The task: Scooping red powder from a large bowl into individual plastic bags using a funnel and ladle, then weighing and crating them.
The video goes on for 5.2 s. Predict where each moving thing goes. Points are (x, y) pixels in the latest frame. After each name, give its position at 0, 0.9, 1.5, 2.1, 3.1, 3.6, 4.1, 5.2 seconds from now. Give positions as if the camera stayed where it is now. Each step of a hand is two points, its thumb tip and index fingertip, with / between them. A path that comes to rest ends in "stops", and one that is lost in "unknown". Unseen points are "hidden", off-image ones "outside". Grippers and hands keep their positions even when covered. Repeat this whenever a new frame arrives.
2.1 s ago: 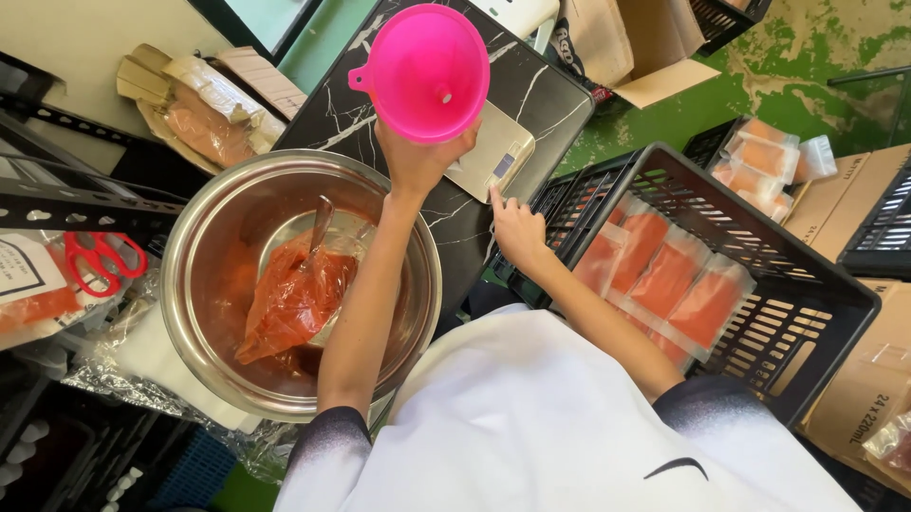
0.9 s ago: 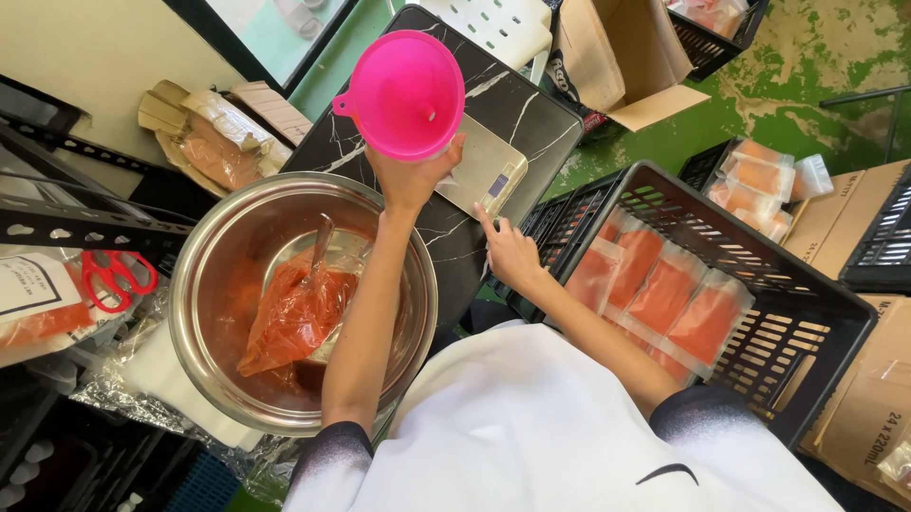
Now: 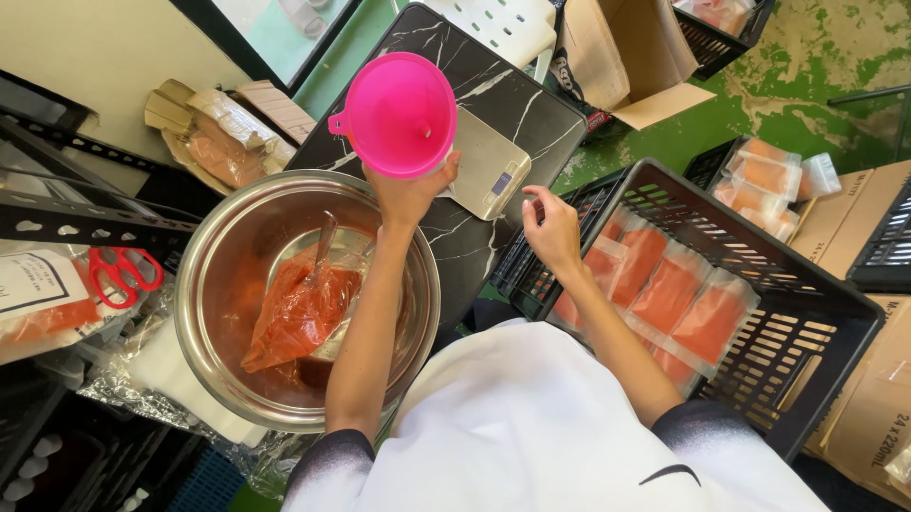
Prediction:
pink plastic funnel: (400, 115) (468, 121) (583, 106) (585, 171) (595, 177) stops
left hand: (450, 155)/(391, 107) (510, 169)/(430, 105) (509, 139)/(446, 90) (505, 179)/(413, 101) (457, 272)/(411, 224) (456, 264)/(412, 217) (452, 261)/(407, 216) (451, 265)/(416, 223)
right hand: (526, 204)/(521, 193) (492, 187)/(573, 60) (542, 136)/(632, 43) (553, 191)/(620, 128) (562, 194)/(627, 139) (561, 196)/(627, 141) (563, 195)/(628, 140) (558, 201)/(625, 145)

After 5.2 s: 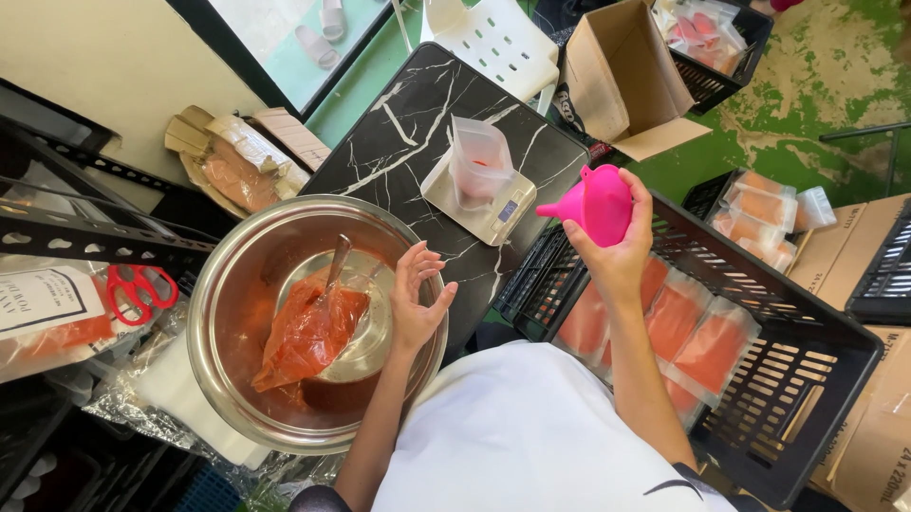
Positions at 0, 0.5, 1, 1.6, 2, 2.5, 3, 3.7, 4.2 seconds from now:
pink plastic funnel: (596, 206) (596, 205) (596, 205) (326, 290) (268, 366) (238, 431) (238, 428) (236, 429) (235, 417)
metal ladle: (336, 263) (336, 263) (336, 263) (330, 271) (326, 275) (322, 281) (308, 299) (290, 298) (306, 283)
left hand: (456, 283)/(423, 242) (456, 283)/(430, 245) (457, 283)/(430, 245) (389, 299)/(266, 265) (330, 358)/(204, 370) (300, 401)/(181, 449) (298, 409)/(180, 442) (293, 409)/(175, 439) (293, 400)/(178, 429)
right hand: (562, 223)/(625, 171) (560, 222)/(624, 170) (563, 221)/(626, 169) (325, 366)/(278, 262) (293, 415)/(222, 315) (327, 248)/(321, 252) (329, 248)/(325, 254) (316, 252)/(315, 256) (344, 218)/(337, 220)

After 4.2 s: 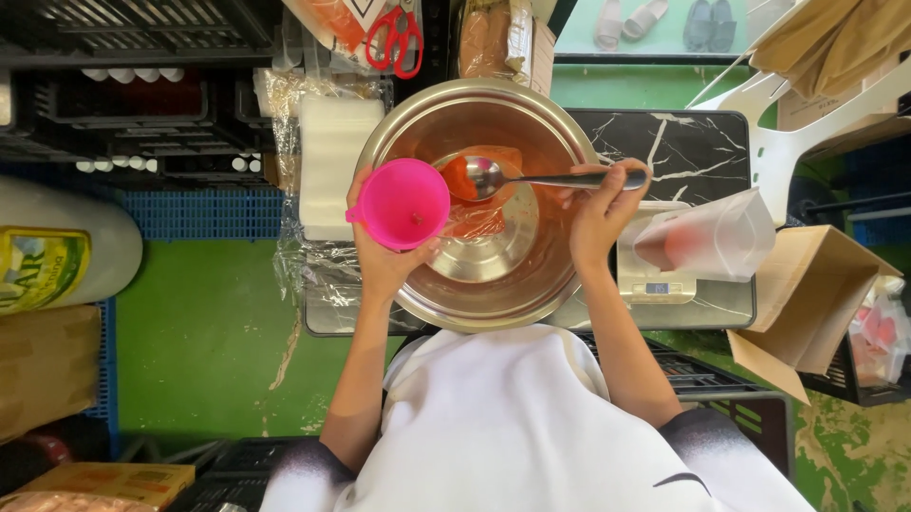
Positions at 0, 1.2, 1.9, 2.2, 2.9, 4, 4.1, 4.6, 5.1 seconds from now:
pink plastic funnel: (403, 205) (874, 225) (849, 223) (846, 222) (845, 224) (844, 226) (844, 225) (783, 123) (477, 134)
metal ladle: (541, 179) outside outside outside outside outside outside outside (606, 133)
left hand: (444, 240)/(366, 167) (826, 280)/(884, 171) (800, 272)/(859, 173) (801, 271)/(858, 172) (801, 271)/(853, 175) (799, 271)/(853, 174) (799, 270)/(850, 172) (744, 190)/(778, 49) (493, 175)/(431, 89)
right hand: (625, 171)/(615, 166) outside outside outside outside outside outside outside (698, 134)/(702, 140)

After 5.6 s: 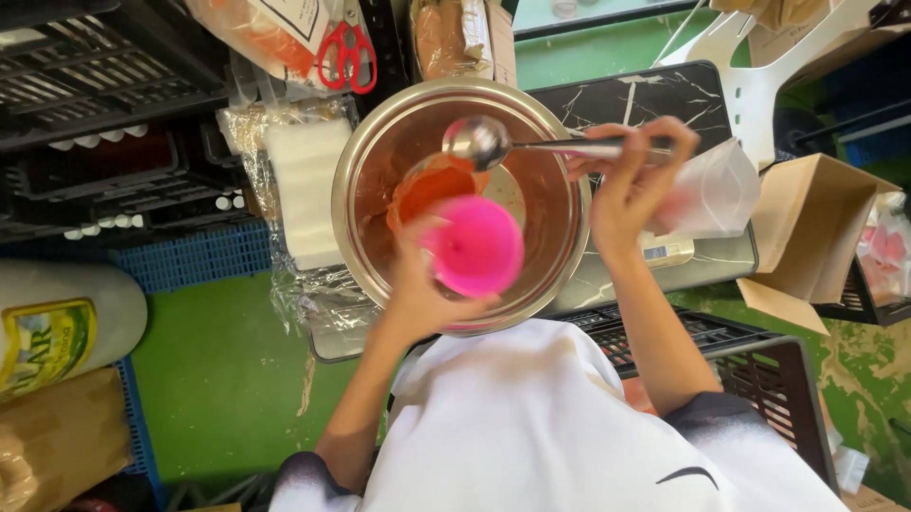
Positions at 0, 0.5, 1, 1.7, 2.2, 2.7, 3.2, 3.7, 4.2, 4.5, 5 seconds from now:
pink plastic funnel: (471, 246) (498, 266) (487, 256) stops
metal ladle: (552, 145) (514, 180) outside (751, 231) (832, 248) (878, 258) (905, 226) (577, 156) (517, 181) (616, 173) outside
left hand: (494, 303)/(439, 223) (518, 300)/(500, 233) (614, 267)/(616, 190) (679, 272)/(651, 198) (674, 261)/(647, 189) (672, 248)/(650, 174) (654, 178)/(621, 127) (417, 152)/(388, 110) (389, 177)/(364, 142) (418, 158)/(401, 121) (618, 163)/(621, 134)
right hand: (644, 139)/(647, 130) (560, 196)/(550, 192) outside (770, 239)/(764, 236) outside/(905, 287) outside outside (676, 149)/(673, 155) (569, 191)/(571, 187) (726, 179)/(724, 170) outside

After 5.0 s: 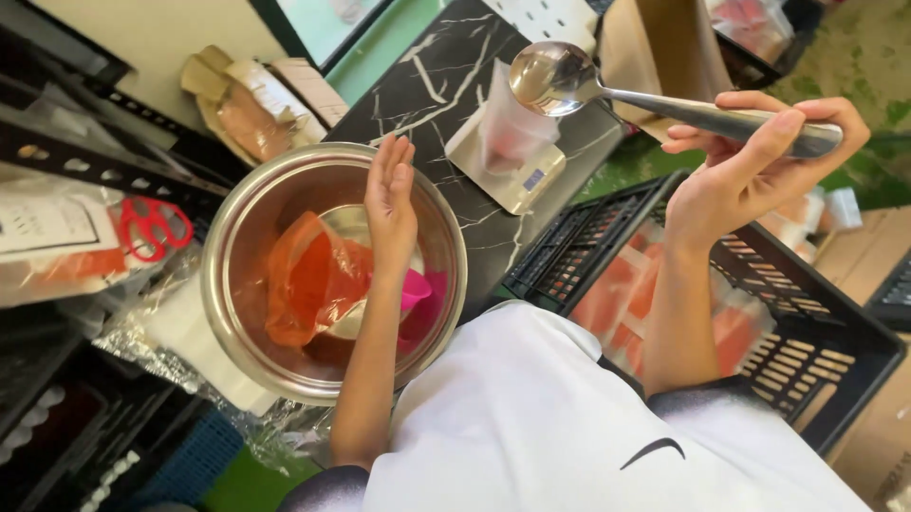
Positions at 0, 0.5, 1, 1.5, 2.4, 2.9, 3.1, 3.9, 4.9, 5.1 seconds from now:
metal ladle: (662, 105) (582, 112) (553, 134) (594, 117) (606, 123) (643, 112) (653, 109) (652, 114) (425, 135) (354, 180)
left hand: (401, 167)/(393, 137) (461, 149)/(466, 132) (486, 139)/(479, 125) (482, 142)/(477, 127) (475, 139)/(476, 115) (475, 138)/(474, 116) (470, 140)/(476, 114) (459, 143)/(471, 120) (324, 227)/(333, 180) (279, 296)/(280, 242)
right hand: (798, 116)/(790, 114) (633, 129)/(627, 119) (574, 123)/(568, 124) (654, 117)/(653, 115) (668, 133)/(666, 132) (729, 124)/(722, 126) (753, 119)/(742, 120) (764, 119)/(750, 121) (515, 89)/(520, 89) (419, 121)/(433, 120)

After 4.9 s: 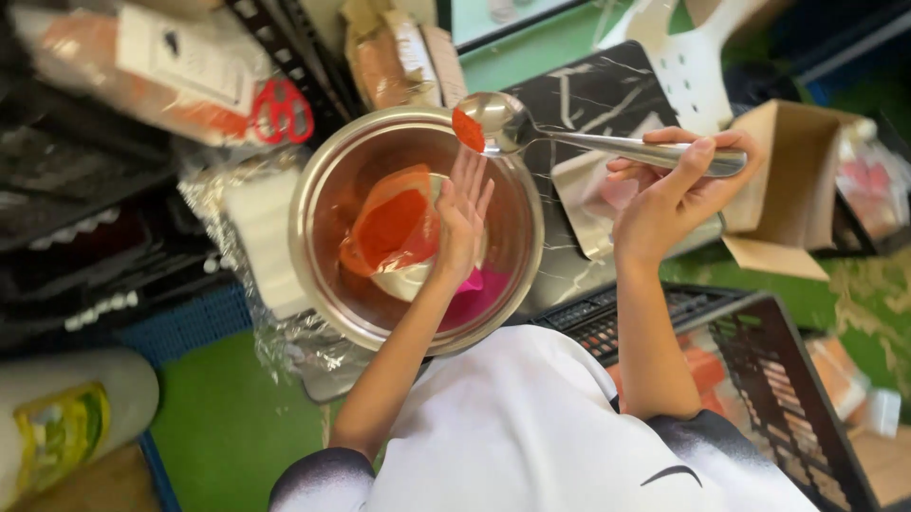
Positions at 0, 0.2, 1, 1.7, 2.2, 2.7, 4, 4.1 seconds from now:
pink plastic funnel: (470, 280) (470, 280) (445, 276) (466, 270) (436, 302) (399, 307) (493, 260) (493, 260)
translucent stand-up pouch: (621, 189) (621, 189) (621, 189) (621, 189) (621, 189) (621, 189) (645, 173) (647, 174)
metal ladle: (595, 142) (512, 151) (405, 208) (425, 208) (422, 214) (426, 216) hidden hidden
left hand: (442, 180)/(465, 144) (379, 220)/(394, 175) (455, 293)/(437, 251) (474, 308)/(461, 284) (461, 344)/(422, 265) (425, 343)/(372, 264) (636, 126)/(664, 123) (636, 121)/(658, 128)
right hand: (708, 140)/(707, 142) (606, 127)/(612, 133) (417, 209)/(411, 209) (436, 202)/(438, 188) (437, 215)/(433, 216) (440, 212)/(437, 203) (699, 221)/(740, 188) (686, 206)/(688, 198)

